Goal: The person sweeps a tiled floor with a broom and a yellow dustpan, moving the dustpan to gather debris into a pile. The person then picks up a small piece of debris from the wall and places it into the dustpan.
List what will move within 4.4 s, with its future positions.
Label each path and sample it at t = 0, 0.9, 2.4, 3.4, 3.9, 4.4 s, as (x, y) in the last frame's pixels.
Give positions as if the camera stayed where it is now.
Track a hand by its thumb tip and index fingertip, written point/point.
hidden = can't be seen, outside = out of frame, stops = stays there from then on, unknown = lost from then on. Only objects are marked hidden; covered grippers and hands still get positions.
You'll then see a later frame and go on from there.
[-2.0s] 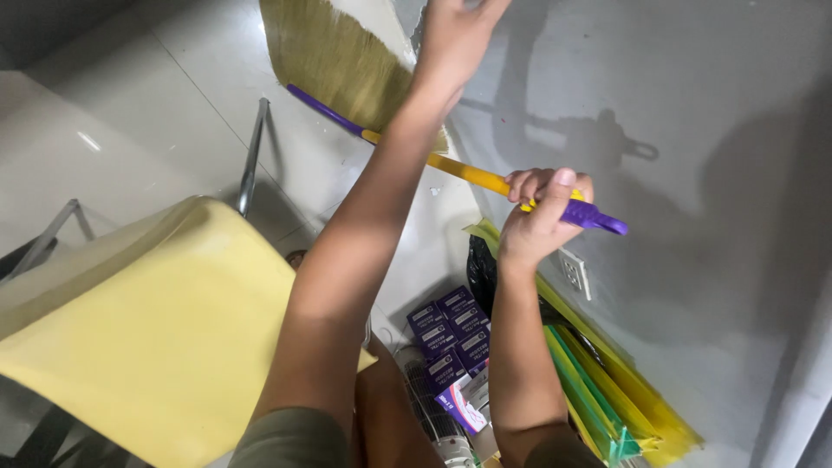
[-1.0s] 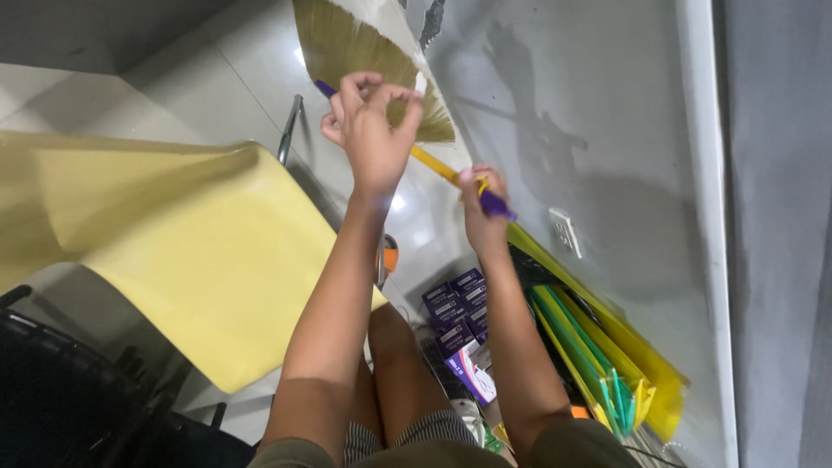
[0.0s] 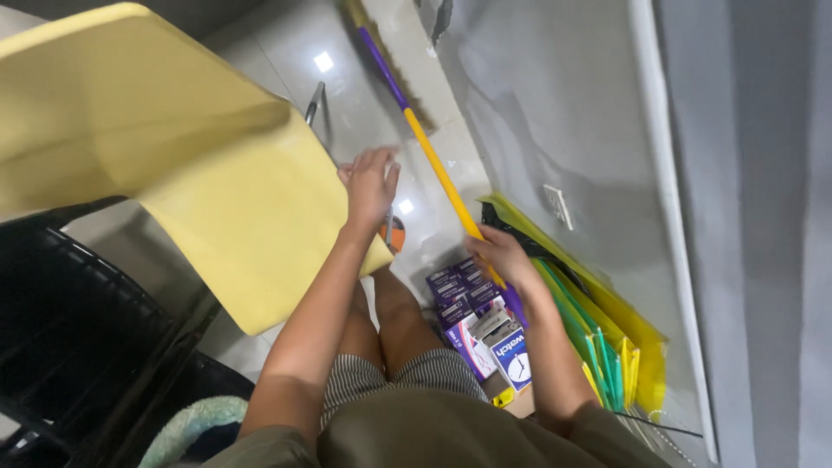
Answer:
broom with yellow and purple handle: (416, 127) (566, 134) (550, 117) (441, 111) (322, 50) (377, 51)
left hand: (394, 165)/(395, 152) (483, 235)/(485, 221) (465, 232)/(448, 245) (439, 226)/(437, 188) (383, 168)/(380, 128) (368, 144)/(373, 112)
right hand: (469, 242)/(461, 234) (571, 331)/(580, 304) (569, 327)/(582, 300) (497, 253)/(492, 254) (370, 96)/(372, 109) (432, 169)/(427, 170)

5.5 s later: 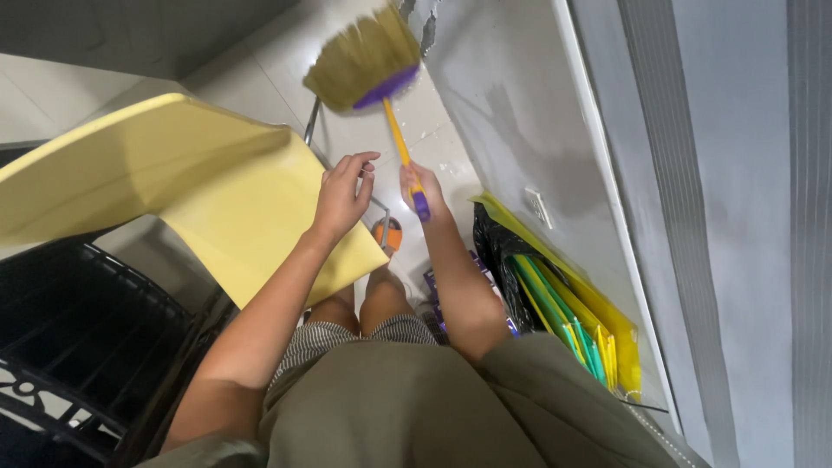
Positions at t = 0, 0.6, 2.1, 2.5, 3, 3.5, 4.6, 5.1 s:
broom with yellow and purple handle: (390, 114) (384, 75) (430, 182) (384, 137) (440, 215) (399, 174) (527, 142) (458, 187)
left hand: (370, 178)/(376, 157) (379, 179)/(385, 163) (400, 204)/(396, 217) (412, 230)/(411, 214) (423, 256)/(420, 240) (430, 265)/(428, 251) (421, 262)/(423, 248) (408, 275)/(412, 260)
right hand: (409, 157)/(408, 163) (406, 135)/(402, 145) (454, 234)/(452, 240) (427, 214)/(419, 213) (457, 265)/(457, 277) (438, 233)/(439, 249) (543, 346)/(557, 323) (494, 325)/(500, 307)

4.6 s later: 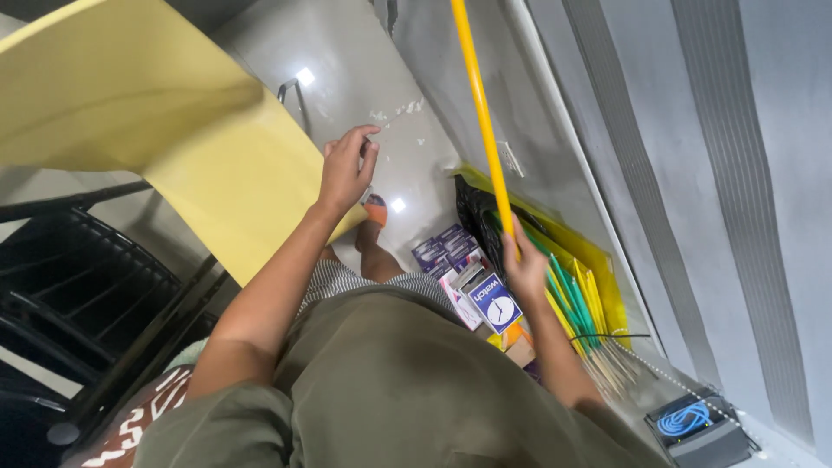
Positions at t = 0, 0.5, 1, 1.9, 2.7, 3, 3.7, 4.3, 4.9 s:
broom with yellow and purple handle: (464, 32) (415, 103) outside (398, 5) outside outside outside outside (338, 47)
left hand: (376, 147)/(376, 131) (365, 158)/(367, 143) (360, 148)/(360, 133) (349, 78)/(351, 63) (390, 29)/(390, 15) (397, 6)/outside (382, 17)/(379, 4) (375, 39)/(373, 27) (333, 61)/(330, 47)
right hand: (505, 236)/(516, 214) (462, 236)/(468, 222) (451, 136)/(454, 115) (469, 130)/(466, 121) (419, 53)/(420, 46) (469, 61)/(462, 54) (418, 34)/(419, 41) (434, 32)/(428, 19) (418, 147)/(413, 146)

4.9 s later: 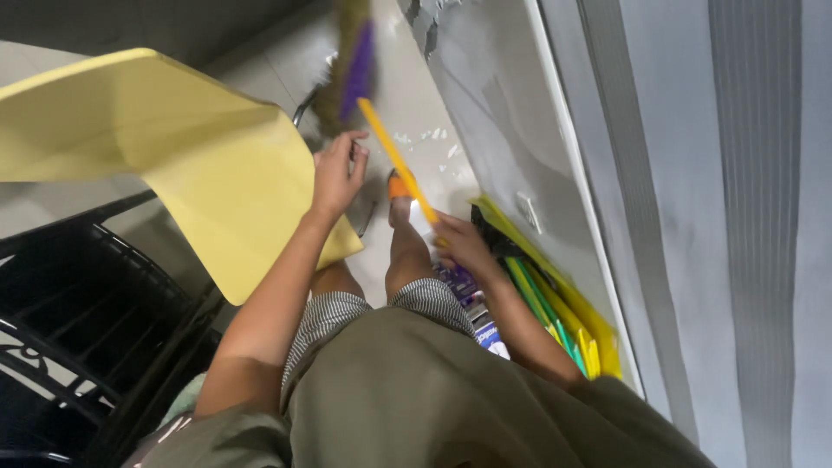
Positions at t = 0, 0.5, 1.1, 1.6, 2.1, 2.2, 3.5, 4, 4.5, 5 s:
broom with yellow and purple handle: (372, 117) (412, 158) (414, 110) (363, 119) (388, 174) (357, 166) (368, 138) (429, 213) (451, 180) (444, 241)
yellow plastic chair: (189, 156) (189, 156) (189, 156) (189, 156) (189, 156) (189, 156) hidden hidden (204, 108) (204, 108)
left hand: (365, 152)/(364, 137) (356, 178)/(358, 163) (399, 137)/(395, 116) (379, 130)/(375, 105) (301, 143)/(301, 118) (281, 140)/(283, 115) unknown
right hand: (440, 225)/(435, 220) (440, 220)/(437, 232) (450, 161)/(447, 169) (408, 172)/(407, 181) (413, 253)/(410, 263) (392, 269)/(384, 269) (408, 227)/(405, 218) (462, 291)/(457, 296) (463, 283)/(473, 267) (462, 348)/(470, 332)

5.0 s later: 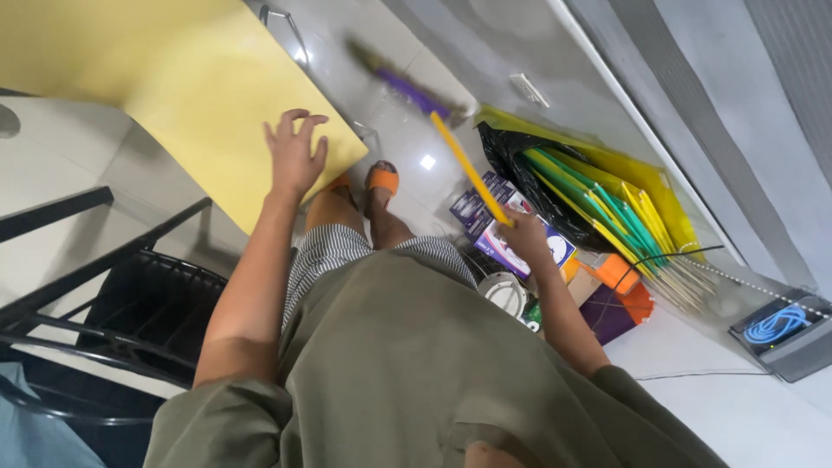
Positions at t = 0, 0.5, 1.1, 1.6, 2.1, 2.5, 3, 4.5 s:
broom with yellow and purple handle: (442, 129) (435, 143) (384, 71) (394, 90) (419, 135) (358, 33) (425, 146) (421, 186)
left hand: (324, 141)/(324, 121) (346, 161)/(352, 142) (289, 131)/(299, 115) (272, 151)/(280, 134) (297, 144)/(306, 128) (303, 137)/(315, 119) (299, 146)/(309, 128) (327, 138)/(337, 123)
right hand: (499, 227)/(503, 210) (459, 211)/(460, 197) (436, 196)/(440, 178) (415, 154)/(425, 149) (484, 220)/(483, 210) (406, 130)/(401, 117) (464, 214)/(464, 212) (444, 243)/(445, 235)

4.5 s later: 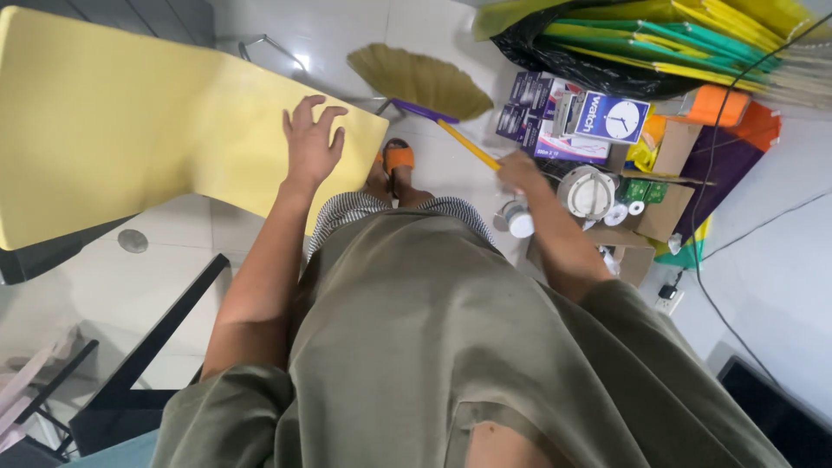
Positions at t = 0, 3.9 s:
broom with yellow and purple handle: (449, 129) (383, 85)
yellow plastic chair: (189, 130) (167, 128)
left hand: (341, 133)/(342, 114) (90, 58)/(75, 65)
right hand: (496, 171)/(493, 163) (449, 91)/(458, 102)

